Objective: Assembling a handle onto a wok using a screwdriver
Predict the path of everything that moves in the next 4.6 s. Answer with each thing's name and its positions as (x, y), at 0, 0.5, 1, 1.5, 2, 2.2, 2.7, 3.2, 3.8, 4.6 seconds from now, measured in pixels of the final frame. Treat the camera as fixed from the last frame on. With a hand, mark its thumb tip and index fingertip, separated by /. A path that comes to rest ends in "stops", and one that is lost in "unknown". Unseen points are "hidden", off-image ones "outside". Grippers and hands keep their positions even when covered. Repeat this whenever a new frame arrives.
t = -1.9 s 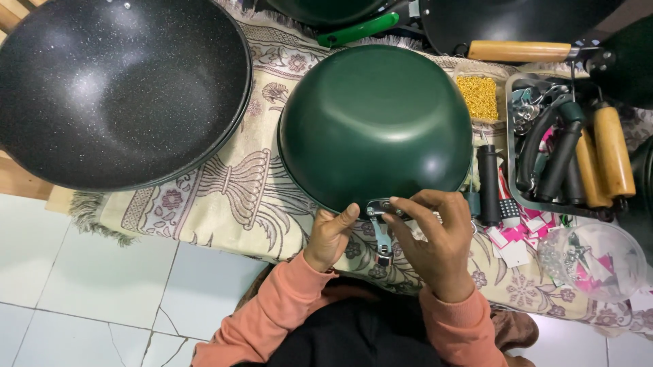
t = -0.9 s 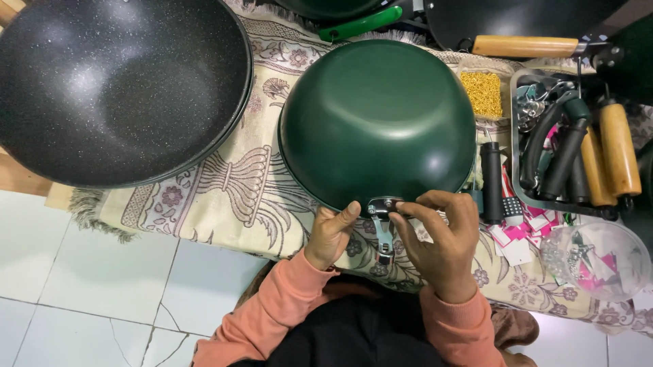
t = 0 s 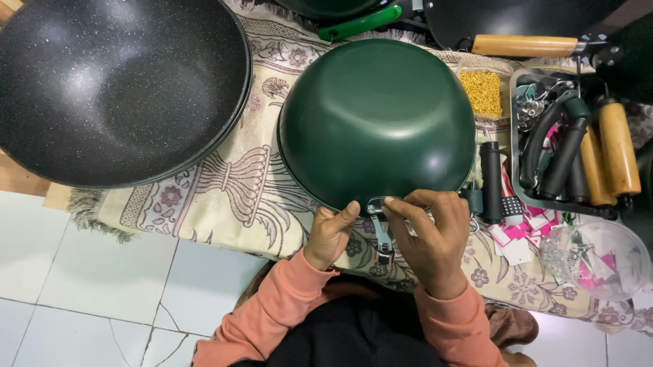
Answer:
green wok with black speckled interior: (377, 125) (376, 125) (376, 126) (376, 126) (373, 129) (371, 130) (373, 133) (355, 118) (422, 172) (373, 178)
left hand: (353, 202)/(356, 177) (349, 211)/(353, 195) (350, 207)/(353, 187) (352, 204)/(357, 183) (349, 207)/(349, 186) (344, 214)/(344, 195) (377, 219)/(375, 186) (374, 266)/(376, 240) (348, 277)/(374, 273) (312, 259)/(322, 261)
right hand: (390, 202)/(389, 204) (406, 214)/(403, 208) (402, 209)/(404, 208) (403, 209)/(406, 208) (434, 211)/(443, 203) (459, 208)/(486, 193) (442, 215)/(475, 180) (449, 221)/(473, 182) (448, 234)/(452, 208) (513, 222)/(524, 209)

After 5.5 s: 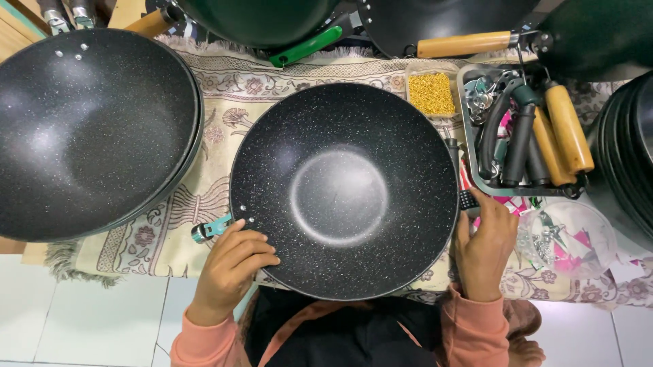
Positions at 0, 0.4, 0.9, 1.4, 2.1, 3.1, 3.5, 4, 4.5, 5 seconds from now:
green wok with black speckled interior: (345, 191) (337, 193) (338, 193) (360, 185) (375, 187) (386, 184) stops
American flag pattern screwdriver: (465, 187) (465, 183) (488, 191) (498, 190) (348, 159) (336, 157) (334, 164) stops
left hand: (262, 257)/(276, 258) (227, 251)/(226, 256) (238, 236)/(232, 205) (262, 220)/(255, 194) (273, 202)/(278, 183) (275, 199)/(269, 198) (272, 201)/(270, 199) (275, 206)/(266, 200) stops
right hand: (468, 213)/(473, 190) (451, 205)/(456, 194) (498, 208)/(509, 204) (514, 212)/(556, 220) (378, 166)/(382, 136) (369, 171)/(366, 133) (369, 168)/(368, 144) (375, 169)/(368, 152) (375, 172)/(371, 146) (369, 177)/(366, 140)

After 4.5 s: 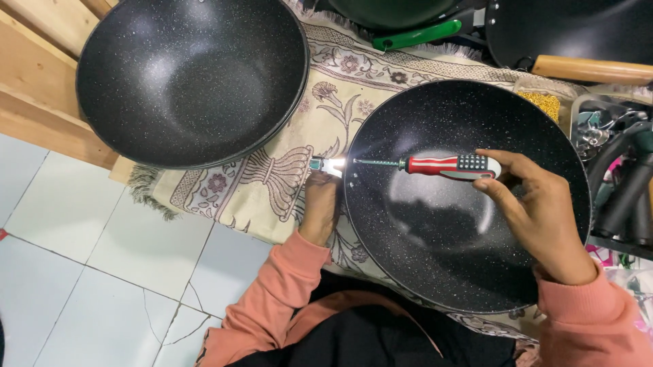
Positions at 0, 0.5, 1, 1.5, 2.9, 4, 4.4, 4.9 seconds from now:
green wok with black speckled interior: (467, 196) (466, 196) (467, 195) (467, 194) (468, 195) (458, 194) (456, 194) (452, 193)
American flag pattern screwdriver: (432, 166) (431, 166) (432, 165) (433, 164) (434, 176) (437, 179) stops
left hand: (340, 190)/(336, 180) (341, 189)/(337, 180) (340, 189)/(335, 179) (342, 187)/(336, 182) (346, 188)/(345, 186) (344, 183)/(340, 170) (348, 175)/(342, 165) (348, 178)/(343, 167)
right hand: (479, 182)/(480, 155) (470, 186)/(477, 148) (472, 186)/(485, 145) (474, 185)/(481, 153) (474, 187)/(471, 165) (477, 188)/(483, 163) stops

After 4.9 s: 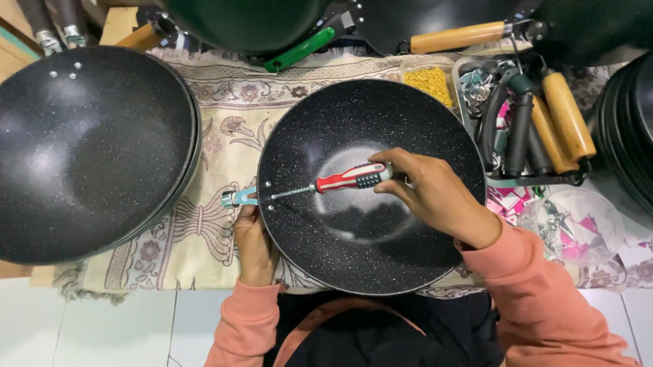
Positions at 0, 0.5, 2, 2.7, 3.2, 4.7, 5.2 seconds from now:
right hand: (375, 185)/(370, 156) (370, 186)/(368, 159) (364, 183)/(358, 155) (368, 180)/(364, 161) (363, 187)/(359, 166) (371, 180)/(366, 162) (367, 179)/(363, 159)

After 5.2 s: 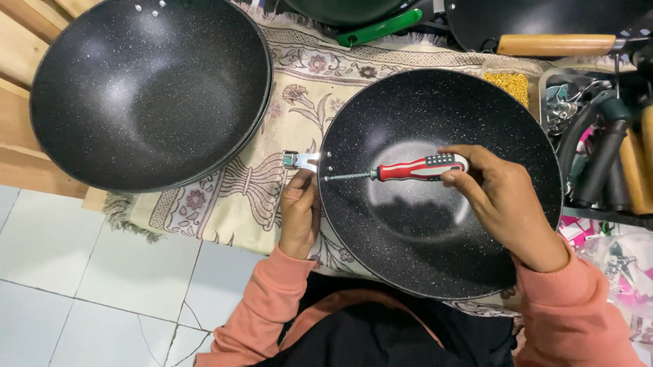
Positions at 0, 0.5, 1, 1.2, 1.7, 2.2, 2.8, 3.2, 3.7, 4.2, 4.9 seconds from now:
green wok with black speckled interior: (440, 185) (439, 184) (439, 183) (438, 183) (435, 184) (433, 184) (435, 181) (438, 182) (438, 184) (437, 185) (425, 210)
American flag pattern screwdriver: (401, 171) (402, 172) (402, 175) (399, 174) (404, 176) (411, 177) (404, 175) (406, 177) (406, 182) (442, 183) (636, 155)
left hand: (319, 180)/(314, 167) (318, 179)/(314, 166) (319, 180)/(314, 168) (319, 180)/(315, 168) (315, 179)/(316, 167) (315, 177)/(314, 162) (315, 177)/(315, 164) (313, 176)/(314, 163) (314, 177)/(314, 164) (332, 163)/(323, 130) (348, 306)/(339, 278)
right hand: (447, 175)/(444, 153) (441, 186)/(441, 148) (439, 191)/(440, 158) (443, 181)/(448, 166) (441, 184)/(443, 164) (437, 192)/(440, 157) (428, 192)/(430, 162) (430, 193)/(435, 162) (431, 196)/(433, 168) (470, 188)/(461, 169) (626, 189)/(652, 164)

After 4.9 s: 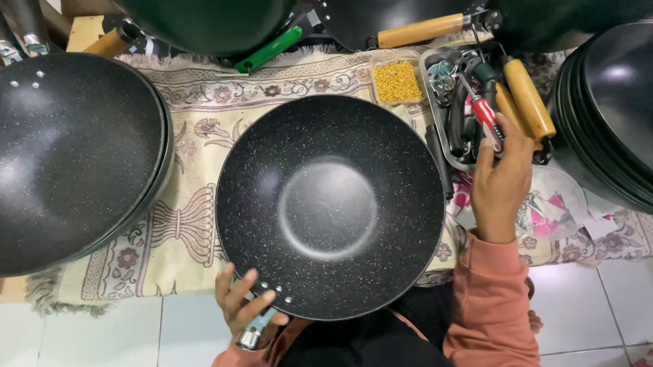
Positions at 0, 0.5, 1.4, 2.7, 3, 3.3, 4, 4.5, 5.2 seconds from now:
green wok with black speckled interior: (331, 207) (328, 197) (293, 128) (279, 141) (279, 141) (279, 141) (289, 132) stops
American flag pattern screwdriver: (484, 112) (475, 122) (475, 132) stops
black tubular wok handle: (439, 161) (439, 161) (439, 161) (445, 228) (427, 234) (416, 251) (446, 260) (450, 254) (465, 259)
left hand: (285, 318)/(269, 294) (331, 283)/(365, 289) (356, 198)/(373, 180) (405, 276)/(393, 211) (404, 261)/(400, 222) (389, 272)/(377, 241) (368, 233)/(367, 224) (372, 217)/(378, 201) (374, 218)/(379, 208)
right hand: (491, 141)/(500, 116) (471, 152)/(477, 128) (434, 187)/(447, 173) (472, 246)/(456, 220) (450, 247)/(436, 223) (449, 266)/(431, 236) (464, 277)/(463, 251) (480, 264)/(458, 248) (488, 253)/(452, 262)

